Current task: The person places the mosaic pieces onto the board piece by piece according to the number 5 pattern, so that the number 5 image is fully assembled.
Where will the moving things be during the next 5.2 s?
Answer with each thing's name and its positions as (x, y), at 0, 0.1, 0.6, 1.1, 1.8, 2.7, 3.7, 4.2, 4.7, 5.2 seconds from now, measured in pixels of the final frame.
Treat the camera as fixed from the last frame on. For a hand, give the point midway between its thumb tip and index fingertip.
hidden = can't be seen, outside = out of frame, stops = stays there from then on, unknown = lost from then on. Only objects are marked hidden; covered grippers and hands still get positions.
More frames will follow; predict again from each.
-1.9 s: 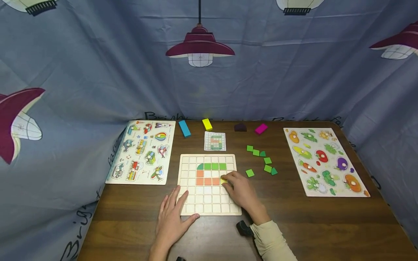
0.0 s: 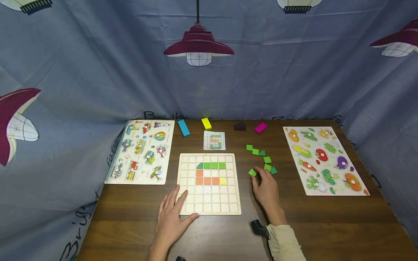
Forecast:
light green square tile: (252, 173) (252, 172) (226, 190) stops
light green square tile: (268, 167) (268, 167) (268, 167) (268, 167) (268, 167) (261, 172) (227, 196) stops
right hand: (257, 173) (258, 173) (231, 190) (226, 193) (244, 184) (265, 176) (232, 199) (228, 203) (243, 193) (277, 173)

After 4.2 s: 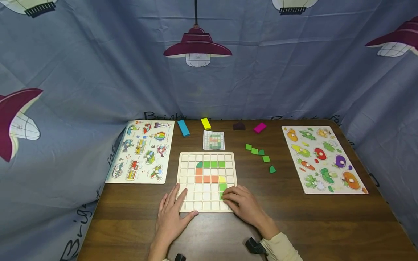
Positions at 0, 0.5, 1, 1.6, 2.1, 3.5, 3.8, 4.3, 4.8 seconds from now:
dark green quarter-circle tile: (272, 170) (272, 170) (271, 170) (268, 173) (266, 174) (223, 207) stops
right hand: (227, 202) (242, 192) (276, 172) (274, 172) (270, 174) (226, 208) (225, 208) (226, 208) (258, 173)

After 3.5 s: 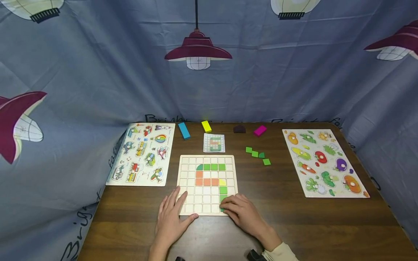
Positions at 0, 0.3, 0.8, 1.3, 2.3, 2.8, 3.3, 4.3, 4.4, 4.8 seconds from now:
light green square tile: (266, 162) (266, 162) (266, 162) (266, 162) (265, 165) (226, 196) (215, 208) stops
right hand: (226, 210) (225, 211) (226, 211) (259, 176) (271, 165) (232, 196) (220, 212) (253, 171) (256, 164) (260, 155)

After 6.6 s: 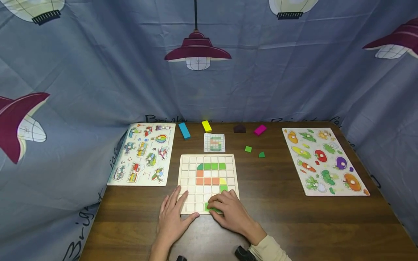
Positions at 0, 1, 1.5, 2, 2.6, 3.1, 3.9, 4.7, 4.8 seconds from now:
dark green quarter-circle tile: (262, 154) (262, 154) (262, 154) (261, 157) (258, 159) (236, 180) (199, 206) stops
right hand: (212, 211) (221, 201) (266, 158) (266, 156) (264, 160) (240, 182) (201, 209) (206, 205) (217, 194)

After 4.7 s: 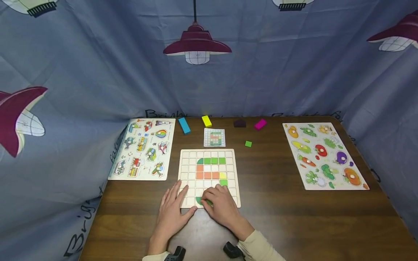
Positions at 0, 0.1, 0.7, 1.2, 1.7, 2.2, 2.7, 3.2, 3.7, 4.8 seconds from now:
light green square tile: (248, 144) (248, 144) (248, 144) (248, 145) (240, 165) (199, 193) (199, 193) stops
right hand: (206, 199) (217, 189) (254, 146) (254, 147) (244, 168) (204, 197) (203, 196) (202, 196) (201, 196) (200, 200)

